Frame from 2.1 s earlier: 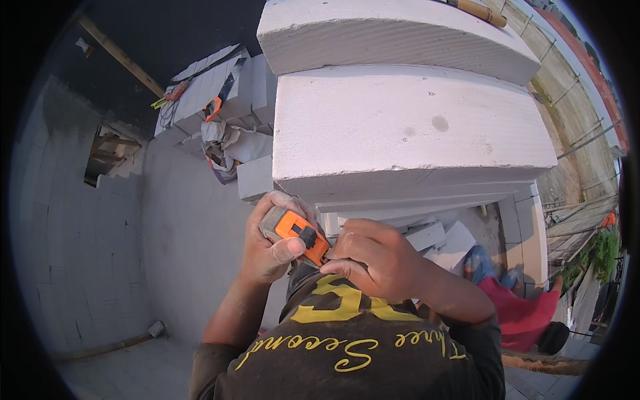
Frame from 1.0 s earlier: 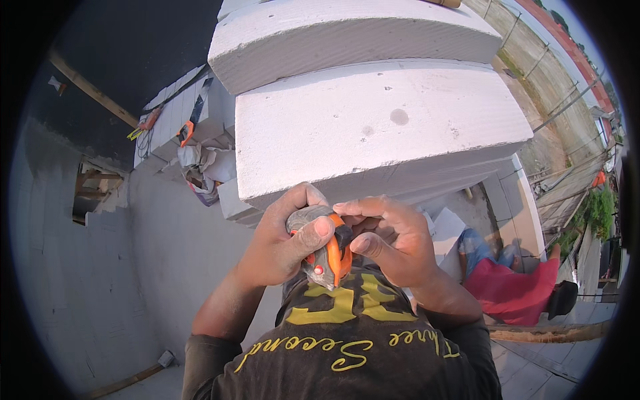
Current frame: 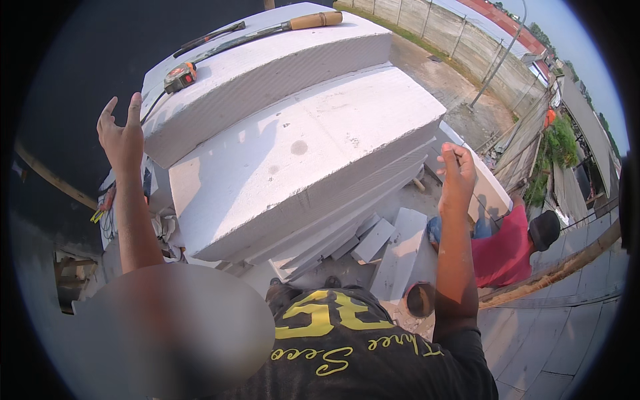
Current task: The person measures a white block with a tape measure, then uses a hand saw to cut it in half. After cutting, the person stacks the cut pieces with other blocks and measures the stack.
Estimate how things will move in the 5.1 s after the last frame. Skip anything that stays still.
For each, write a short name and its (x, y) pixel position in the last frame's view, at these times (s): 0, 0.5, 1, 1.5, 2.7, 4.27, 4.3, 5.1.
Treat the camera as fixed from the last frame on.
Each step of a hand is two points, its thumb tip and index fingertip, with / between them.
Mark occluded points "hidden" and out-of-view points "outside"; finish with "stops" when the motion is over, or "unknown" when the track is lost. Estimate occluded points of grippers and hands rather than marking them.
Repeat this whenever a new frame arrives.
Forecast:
long white block with gray spots: (305, 160) (299, 161) (300, 168) (259, 239) (169, 308) (192, 256) stops
left hand: (138, 93)/(115, 99) (172, 207)/(194, 195) (175, 211)/(200, 203) (146, 284)/(169, 269) (118, 299)/(133, 299) (163, 226)/(175, 228) (164, 226)/(175, 227) (159, 232)/(164, 234)
right hand: (447, 146)/(446, 145) (426, 98)/(424, 101) (460, 121)/(448, 120) (474, 176)/(465, 165) (244, 306)/(250, 310) (236, 314)/(235, 316) (236, 314)/(236, 316) (235, 314)/(241, 323)

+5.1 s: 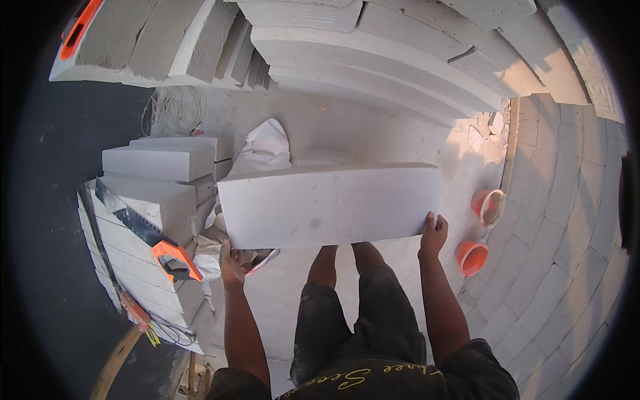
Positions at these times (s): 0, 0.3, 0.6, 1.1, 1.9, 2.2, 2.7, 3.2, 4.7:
hand saw with orange handle: (148, 233) (148, 233) (145, 225) (225, 350) (384, 361) (353, 307) (341, 261) stops
left hand: (225, 245)/(229, 238) (181, 267)/(194, 258) (166, 250)/(169, 253) (261, 338)/(239, 324) (318, 316)/(322, 305) (312, 242)/(312, 221) (321, 200)/(326, 179) (322, 201)/(333, 179) unknown
right hand: (430, 214)/(436, 216) (413, 249)/(430, 242) (412, 301)/(421, 299) (266, 384)/(271, 350) (361, 374)/(363, 370) (344, 337)/(347, 338) (336, 304)/(341, 312) (336, 298)/(343, 307) (337, 296)/(342, 304)

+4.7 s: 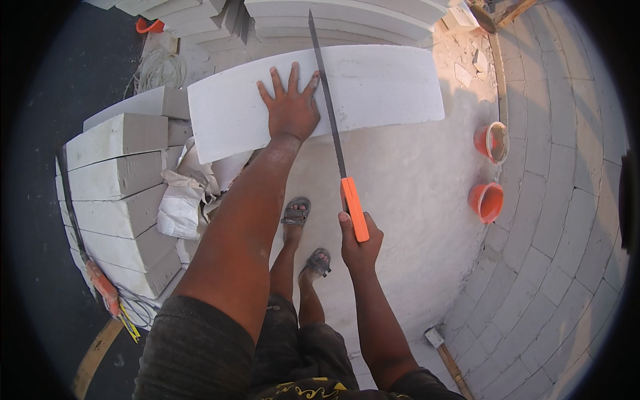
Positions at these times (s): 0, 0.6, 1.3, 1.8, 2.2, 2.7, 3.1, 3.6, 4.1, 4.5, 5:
hand saw with orange handle: (338, 145) (335, 139) (336, 133) (337, 136) (336, 137) (336, 126) (336, 137) (334, 129) stops
right hand: (342, 214)/(351, 231) (335, 208)/(345, 225) (340, 201)/(348, 218) (337, 202)/(347, 220) (340, 204)/(349, 221) (338, 193)/(349, 213) (340, 205)/(350, 223) (337, 199)/(348, 218) (337, 201)/(347, 221) (337, 198)/(346, 216) (336, 194)/(343, 209)

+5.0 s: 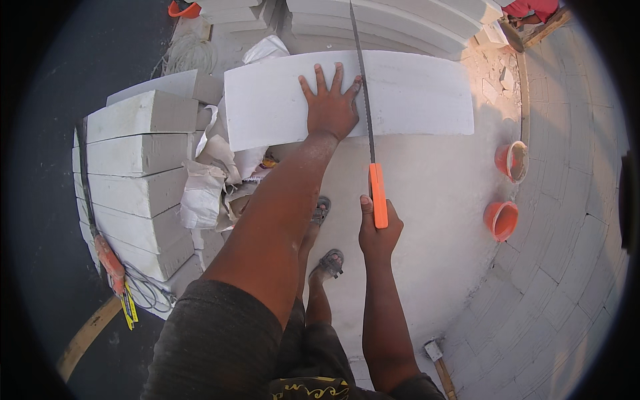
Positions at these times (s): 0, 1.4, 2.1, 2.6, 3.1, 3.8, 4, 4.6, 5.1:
hand saw with orange handle: (370, 132) (369, 106) hidden hidden (369, 116) (363, 113) (367, 108) (359, 122) (358, 125)
left hand: (348, 101)/(357, 79) outside unknown
right hand: (364, 196)/(369, 211) (375, 144)/(377, 168) (369, 149)/(374, 176) (368, 147)/(373, 174) (372, 148)/(375, 175) (369, 171)/(371, 190) (371, 172)/(373, 189) (351, 199)/(363, 201) (355, 206)/(363, 206)

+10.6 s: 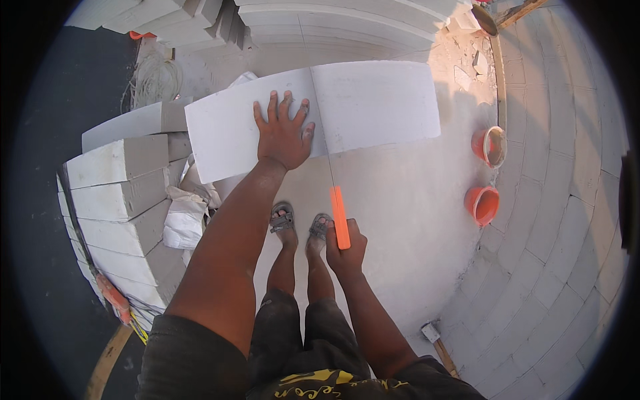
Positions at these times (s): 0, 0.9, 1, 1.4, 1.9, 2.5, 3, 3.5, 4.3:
hand saw with orange handle: (329, 160) (332, 167) (327, 134) (327, 141) (334, 167) (335, 169) (331, 154) (325, 129) (330, 163)
right hand: (332, 225)/(337, 231) (338, 232)/(342, 239) (337, 214)/(341, 223) (335, 221)/(339, 226) (340, 231)/(344, 237) (338, 232)/(341, 236) (339, 226)/(343, 232) (334, 201)/(338, 209) (337, 222)/(339, 223)

